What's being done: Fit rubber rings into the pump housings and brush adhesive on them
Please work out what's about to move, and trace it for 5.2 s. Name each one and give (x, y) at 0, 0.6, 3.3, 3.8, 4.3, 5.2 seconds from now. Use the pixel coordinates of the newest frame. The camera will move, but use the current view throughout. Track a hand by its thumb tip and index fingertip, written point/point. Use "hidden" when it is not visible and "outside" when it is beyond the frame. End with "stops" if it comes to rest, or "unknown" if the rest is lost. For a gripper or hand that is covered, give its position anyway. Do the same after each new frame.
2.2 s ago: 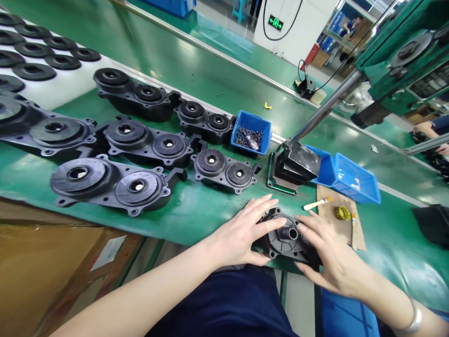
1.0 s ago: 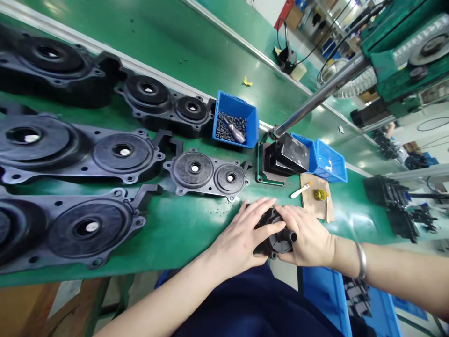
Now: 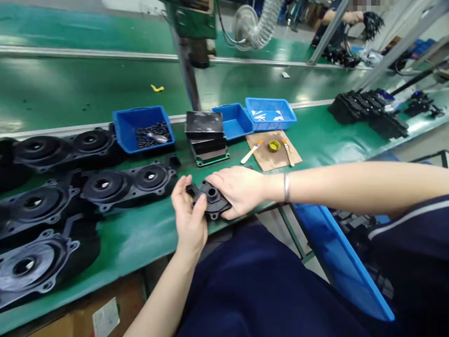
black twin-chamber pump housing: (130, 185) (130, 185) (130, 185) (130, 185) (162, 196) (216, 200)
left hand: (206, 194)/(185, 178) (209, 195)/(197, 177) unknown
right hand: (222, 209)/(211, 185) (210, 178)/(220, 183) unknown

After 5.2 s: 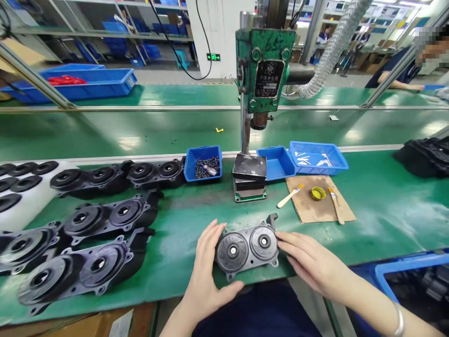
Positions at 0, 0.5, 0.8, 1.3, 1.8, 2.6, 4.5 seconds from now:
black twin-chamber pump housing: (248, 249) (249, 248) (245, 249) (246, 248) (249, 248) (248, 246) (250, 238)
wooden brush with metal ferrule: (336, 205) (336, 205) (336, 205) (336, 205) (336, 205) (336, 205) (351, 188)
left hand: (240, 270)/(224, 228) (224, 266)/(225, 235) (222, 266)/(221, 236) (224, 269)/(222, 240) (221, 281)/(219, 276) (217, 299)/(229, 295) (238, 247)/(227, 215)
right hand: (296, 257)/(279, 244) (295, 240)/(282, 229) (251, 252)/(242, 249) (262, 260)/(255, 260) (266, 287)/(257, 283) (248, 303)/(240, 293) (358, 191)/(354, 190)

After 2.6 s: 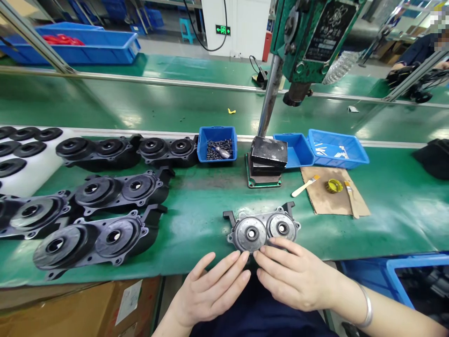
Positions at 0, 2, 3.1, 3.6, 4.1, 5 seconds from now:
black twin-chamber pump housing: (265, 231) (266, 224) hidden hidden hidden (267, 222)
wooden brush with metal ferrule: (352, 198) (377, 181) (359, 179) (367, 176) (377, 182) (298, 193)
left hand: (233, 279)/(245, 276) (251, 232)/(243, 199) unknown
right hand: (268, 285)/(257, 275) (383, 186)/(377, 185) (365, 169)/(368, 177) (380, 171)/(380, 177) (389, 180)/(390, 182) (306, 197)/(303, 200)

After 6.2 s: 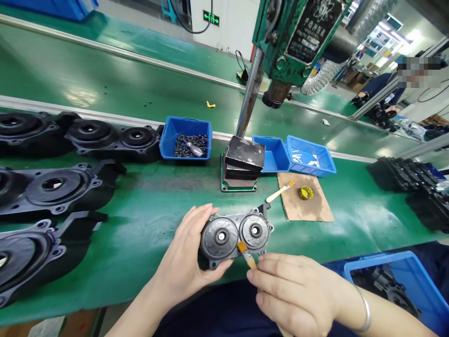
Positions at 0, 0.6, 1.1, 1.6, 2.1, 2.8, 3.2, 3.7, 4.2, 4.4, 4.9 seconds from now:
wooden brush with metal ferrule: (254, 267) (273, 251) (257, 213) (260, 201) (263, 200) (266, 211) (260, 236) (240, 286) (247, 257) (244, 274) (222, 289)
left hand: (225, 248)/(214, 209) (226, 251)/(214, 210) (225, 251)/(214, 211) (224, 250)/(214, 210) (225, 249)/(216, 208) (224, 249)/(213, 207) (225, 251)/(209, 207) (223, 253)/(210, 208) (227, 255)/(210, 209) (226, 254)/(210, 209) (229, 264)/(207, 209)
right hand: (271, 320)/(258, 302) (287, 262)/(287, 263) (258, 221)/(257, 213) (258, 207)/(261, 200) (260, 202)/(266, 199) (267, 214)/(279, 217) (259, 243)/(266, 246) (241, 321)/(238, 327) (247, 283)/(247, 291) (247, 308)/(252, 322) (234, 333)/(222, 320)

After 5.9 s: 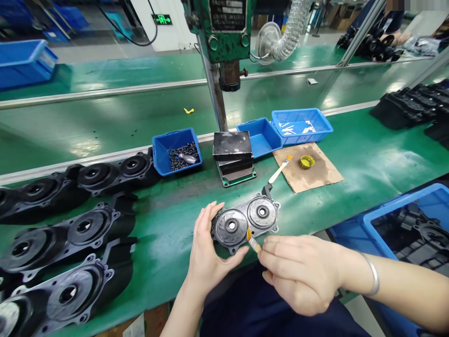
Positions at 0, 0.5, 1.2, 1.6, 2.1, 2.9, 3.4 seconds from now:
black twin-chamber pump housing: (246, 221) (251, 221) (255, 218) (255, 222) (255, 224) (254, 229) (251, 231)
wooden brush with metal ferrule: (259, 251) (223, 253) (223, 249) (229, 223) (227, 203) (245, 188) (249, 202)
left hand: (244, 241)/(212, 206) (233, 242)/(191, 213) (240, 250)/(180, 217) (241, 250)/(179, 216) (239, 248)/(183, 215) (236, 244)/(184, 212) (236, 244)/(186, 211)
right hand: (267, 280)/(271, 285) (231, 290)/(228, 287) (227, 268)/(226, 283) (211, 231)/(204, 234) (208, 197)/(213, 191) (227, 182)/(236, 180) (240, 196)/(244, 194)

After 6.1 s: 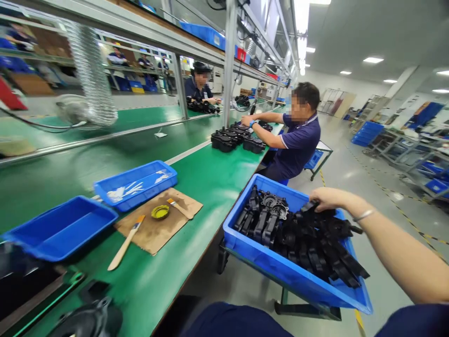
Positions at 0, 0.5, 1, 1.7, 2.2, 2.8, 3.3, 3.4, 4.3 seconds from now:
black twin-chamber pump housing: (86, 320) (86, 320) (86, 320) (86, 320) outside outside outside outside outside
black ribbed pump cover with spout: (319, 217) outside outside (48, 316) outside outside outside outside outside
right hand: (305, 188)/(314, 197) outside/(167, 317) outside (65, 283)/(40, 334) outside outside outside outside outside

